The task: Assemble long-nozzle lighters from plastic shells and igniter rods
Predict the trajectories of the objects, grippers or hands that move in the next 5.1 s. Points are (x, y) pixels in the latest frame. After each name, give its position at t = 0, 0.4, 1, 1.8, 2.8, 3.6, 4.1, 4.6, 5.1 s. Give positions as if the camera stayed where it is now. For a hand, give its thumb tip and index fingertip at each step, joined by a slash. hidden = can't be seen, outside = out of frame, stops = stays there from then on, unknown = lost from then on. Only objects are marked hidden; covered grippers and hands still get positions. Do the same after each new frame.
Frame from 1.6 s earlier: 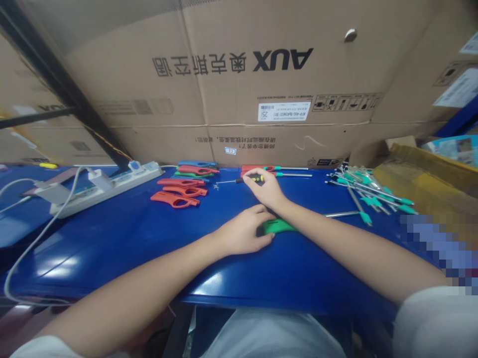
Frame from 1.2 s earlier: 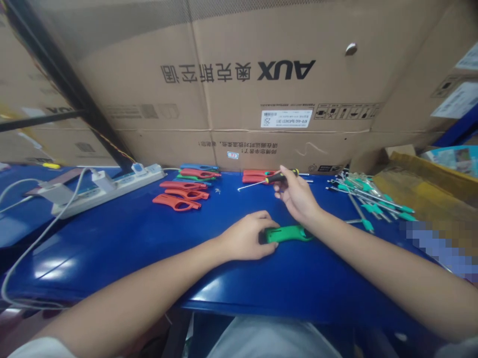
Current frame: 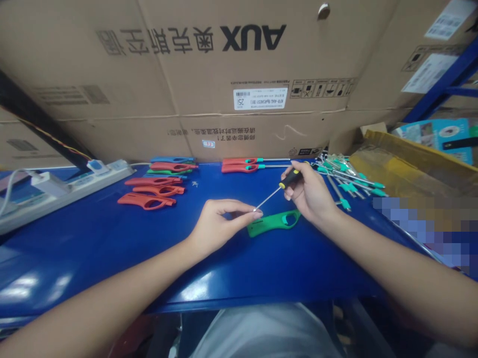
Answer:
black and yellow screwdriver: (285, 183) (290, 185) (282, 188) (274, 190) (262, 189) (263, 196) (267, 195) (265, 196) (271, 198)
green long-nozzle lighter: (282, 221) (282, 221) (281, 221) (272, 222) (266, 224) (276, 223) stops
tiny silver screw: (255, 210) (259, 218) (265, 236) hidden hidden hidden hidden hidden hidden
left hand: (261, 216)/(260, 214) (265, 224)/(264, 223) (271, 246)/(272, 242) (258, 241)/(265, 218) (254, 237)/(261, 227) (260, 241)/(264, 226) stops
right hand: (290, 159)/(289, 173) (299, 157)/(297, 171) (271, 206)/(277, 161) (263, 201)/(268, 165) (257, 207)/(252, 166) (265, 193)/(251, 171) (257, 204)/(246, 178) (269, 195)/(248, 175) (264, 202)/(251, 184)

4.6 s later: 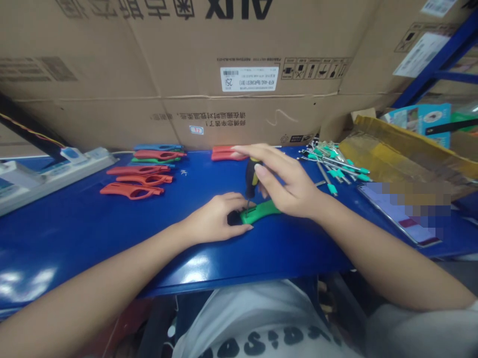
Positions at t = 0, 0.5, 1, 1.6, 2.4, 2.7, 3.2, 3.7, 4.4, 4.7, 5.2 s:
black and yellow screwdriver: (252, 180) (257, 182) (249, 182) (250, 184) (249, 181) (249, 181) (258, 186) (248, 182) (259, 195) (238, 196) (258, 186)
green long-nozzle lighter: (267, 208) (267, 208) (267, 208) (266, 209) (261, 212) (264, 209) (262, 212) (263, 211) (255, 214) (260, 210) (257, 216)
right hand: (255, 178)/(234, 159) (250, 186)/(237, 168) (254, 181)/(234, 164) (251, 185)/(234, 167) (245, 190)/(233, 164) (251, 183)/(233, 160) (246, 191)/(238, 173) (255, 182)/(232, 168) (243, 204)/(236, 184) (236, 204)/(218, 187) (242, 198)/(240, 180)

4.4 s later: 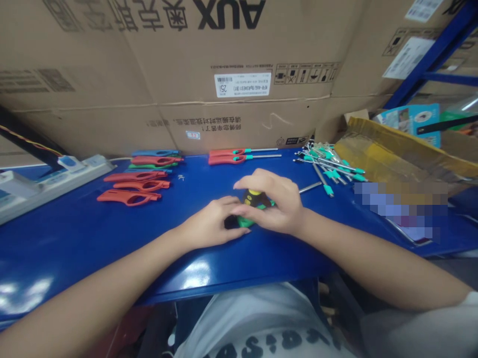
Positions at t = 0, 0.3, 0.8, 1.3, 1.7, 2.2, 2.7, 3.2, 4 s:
black and yellow screwdriver: (252, 200) (231, 201) (251, 190) (314, 146) (306, 159) (298, 175) (298, 175) stops
green long-nozzle lighter: (252, 218) (257, 213) (253, 219) (264, 209) (241, 177) (241, 148) stops
left hand: (248, 229)/(249, 218) (247, 229)/(252, 216) (248, 229)/(252, 219) (234, 222)/(237, 213) (216, 182)/(220, 179) (218, 153)/(223, 152) (221, 153)/(220, 153) (217, 152)/(218, 149) (233, 161)/(234, 154)
right hand: (237, 209)/(230, 190) (230, 209)/(212, 192) (237, 203)/(234, 185) (297, 144)/(305, 144) (295, 158)/(296, 163) (299, 184)/(294, 180) (298, 182)/(294, 181) (301, 179)/(296, 178) (302, 179)/(296, 175)

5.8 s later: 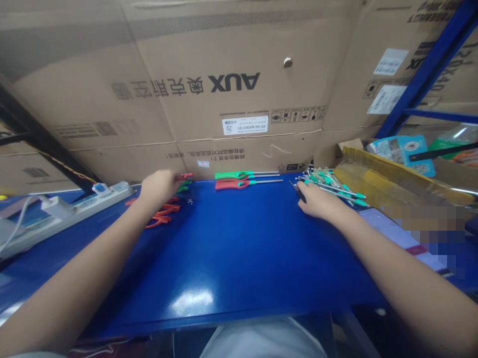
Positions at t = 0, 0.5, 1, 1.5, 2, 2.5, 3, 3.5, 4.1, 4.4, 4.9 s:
red lighter shell half: (179, 177) (264, 232) (250, 224) (251, 214) (257, 240) (259, 238) (256, 236) (256, 236) (252, 236) (252, 236) (245, 234)
red lighter shell half: hidden hidden (250, 228) (251, 224) (250, 219) (251, 220) (243, 217) stops
igniter piece with thin white wires: hidden hidden hidden hidden hidden hidden hidden hidden hidden (324, 166) (262, 201)
left hand: (182, 181)/(180, 182) (263, 237)/(259, 237) (240, 235)/(243, 212) (240, 229)/(240, 217) (241, 227)/(241, 214) (239, 237)/(251, 227) (236, 235)/(243, 231) (235, 235)/(242, 231) (230, 234)/(238, 231) (230, 234)/(238, 231) (231, 229)/(235, 216)
right hand: (301, 200)/(298, 192) (273, 228)/(263, 222) (270, 231)/(274, 228) (271, 204)/(276, 208) (270, 228)/(287, 229) (325, 193)/(324, 189) (318, 189)/(322, 189) (319, 197)/(320, 195) (327, 195)/(327, 191) (325, 171)/(329, 174) (278, 201)/(279, 197)

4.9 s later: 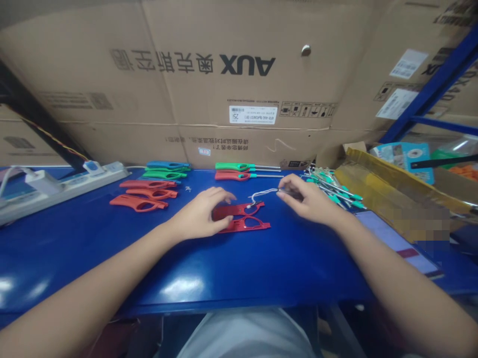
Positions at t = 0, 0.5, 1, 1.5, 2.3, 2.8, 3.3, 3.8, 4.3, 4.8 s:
red lighter shell half: (243, 225) (247, 224) (247, 224) (246, 224) (245, 224) (247, 223) (248, 224) (249, 233) stops
igniter piece with thin white wires: (263, 194) (254, 207) (253, 216) (253, 225) (251, 227) (251, 226) (252, 228) (260, 238) stops
left hand: (229, 219)/(235, 207) (240, 219)/(246, 210) (241, 217)/(244, 213) (239, 222)/(243, 220) (239, 223)/(242, 223) (235, 226)/(243, 222) (235, 232)/(242, 223) (240, 237)/(250, 227) (244, 239)/(253, 230) (245, 241)/(250, 235)
right hand: (280, 195)/(281, 191) (271, 209)/(262, 206) (269, 219)/(260, 217) (269, 224)/(267, 227) (267, 225)/(269, 230) (269, 224)/(277, 232) (271, 226)/(270, 232) (262, 228)/(262, 226) (261, 229)/(263, 233) (263, 227)/(264, 231)

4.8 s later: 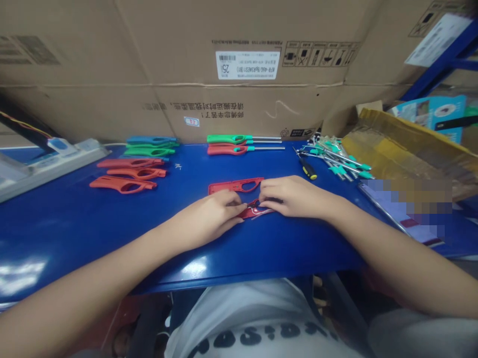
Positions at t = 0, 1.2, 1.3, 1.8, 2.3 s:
right hand: (262, 204)/(263, 207) (266, 208)/(263, 212) (265, 209)/(261, 213) (265, 211)/(256, 216) (265, 211)/(256, 218)

